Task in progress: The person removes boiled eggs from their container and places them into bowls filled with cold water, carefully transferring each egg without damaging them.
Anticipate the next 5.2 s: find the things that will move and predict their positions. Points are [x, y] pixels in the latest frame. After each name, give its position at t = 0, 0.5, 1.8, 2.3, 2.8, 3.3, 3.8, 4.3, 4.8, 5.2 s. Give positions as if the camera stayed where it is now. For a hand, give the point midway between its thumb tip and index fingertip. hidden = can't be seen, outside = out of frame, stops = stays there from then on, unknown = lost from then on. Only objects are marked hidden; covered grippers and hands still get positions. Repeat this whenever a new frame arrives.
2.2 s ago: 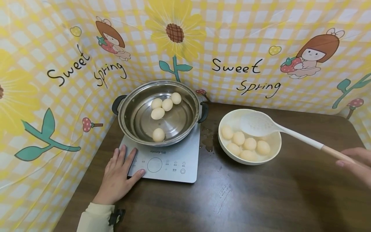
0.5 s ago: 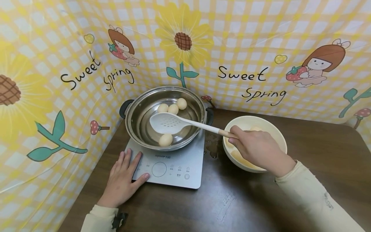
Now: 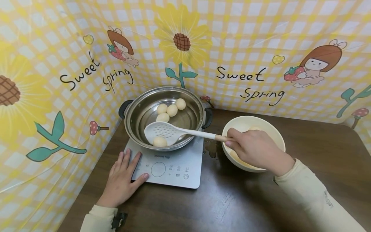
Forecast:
white slotted spoon with wooden handle: [192, 132] [191, 134] [229, 128] [262, 134] [281, 143] [291, 140] [298, 132] [284, 132] [233, 111] [201, 115]
pale boiled egg: [160, 142] [161, 140] [199, 118] [237, 120] [249, 128] [250, 128] [241, 131] stops
right hand: [222, 143] [219, 141] [260, 140] [295, 148] [309, 163] [317, 160] [323, 151] [310, 152] [260, 136] [226, 132]

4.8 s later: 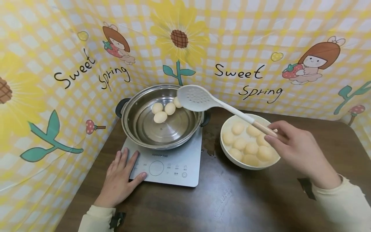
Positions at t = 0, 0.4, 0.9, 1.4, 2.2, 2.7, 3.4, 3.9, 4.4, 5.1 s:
white slotted spoon with wooden handle: [232, 110] [199, 113] [194, 116] [192, 127] [185, 132] [201, 122] [276, 131] [293, 140] [294, 132] [207, 108]
pale boiled egg: [161, 117] [161, 117] [160, 123] [153, 141] [154, 136] [167, 119] [240, 118] [254, 131] [254, 129] hidden
right hand: [258, 134] [224, 130] [217, 131] [217, 139] [213, 141] [230, 134] [309, 150] [321, 163] [320, 158] [230, 131]

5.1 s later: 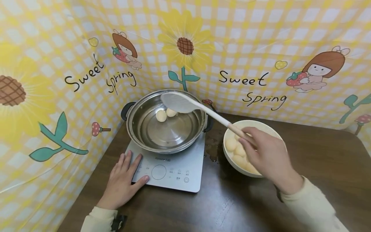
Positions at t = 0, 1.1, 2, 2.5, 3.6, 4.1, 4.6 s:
white slotted spoon with wooden handle: [211, 113] [192, 125] [194, 138] [193, 139] [249, 128] [283, 141] [291, 141]
pale boiled egg: [161, 115] [161, 134] [160, 145] [155, 142] [210, 114] [245, 125] [246, 128]
right hand: [234, 136] [213, 140] [219, 148] [219, 146] [281, 142] [314, 160] [319, 163]

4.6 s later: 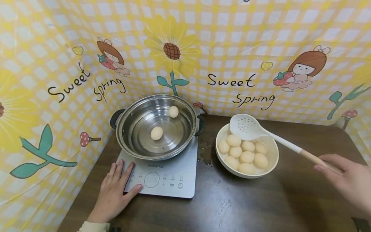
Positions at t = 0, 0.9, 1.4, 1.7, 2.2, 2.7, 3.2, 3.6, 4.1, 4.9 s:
white slotted spoon with wooden handle: [281, 140] [277, 134] [222, 127] [195, 125] [185, 132] [184, 138] [181, 145] [184, 142] [200, 133] [244, 133]
pale boiled egg: [157, 133] [157, 133] [157, 133] [157, 133] [142, 145] [140, 156] [139, 153] [141, 143] [159, 128] [205, 119]
right hand: [309, 160] [305, 158] [245, 149] [217, 144] [207, 147] [208, 152] [208, 154] [209, 152] [227, 146] [273, 147]

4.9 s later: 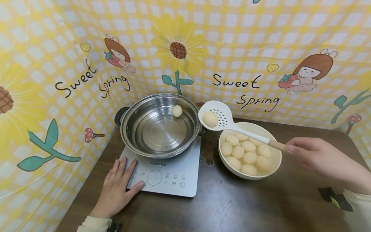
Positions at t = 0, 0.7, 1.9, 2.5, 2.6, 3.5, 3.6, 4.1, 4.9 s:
white slotted spoon with wooden handle: [248, 133] [285, 148] [238, 115] [207, 106] [205, 107] [201, 121] [202, 123] [196, 136] [188, 140]
pale boiled egg: [210, 119] [246, 134] [243, 142] hidden hidden hidden hidden hidden hidden
pale boiled egg: [177, 111] [177, 111] [177, 111] [177, 111] [177, 111] [171, 138] [170, 141] [167, 149] [152, 145]
right hand: [277, 148] [310, 168] [261, 138] [226, 123] [224, 123] [222, 131] [223, 132] [225, 141] [214, 143]

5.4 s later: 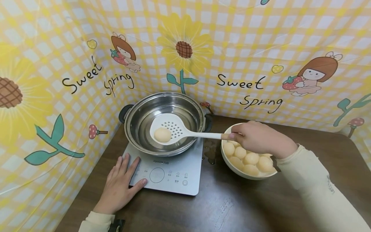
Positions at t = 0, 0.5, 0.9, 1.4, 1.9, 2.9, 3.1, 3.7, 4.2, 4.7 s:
white slotted spoon with wooden handle: [200, 135] [228, 128] [265, 136] [303, 152] [315, 149] [296, 143] [282, 138] [296, 156] [311, 150] hidden
pale boiled egg: [162, 135] [189, 123] [224, 126] [257, 137] [267, 148] [263, 152] stops
right hand: [225, 140] [254, 137] [294, 147] [334, 170] [346, 172] [325, 168] [311, 163] [321, 181] [317, 185] unknown

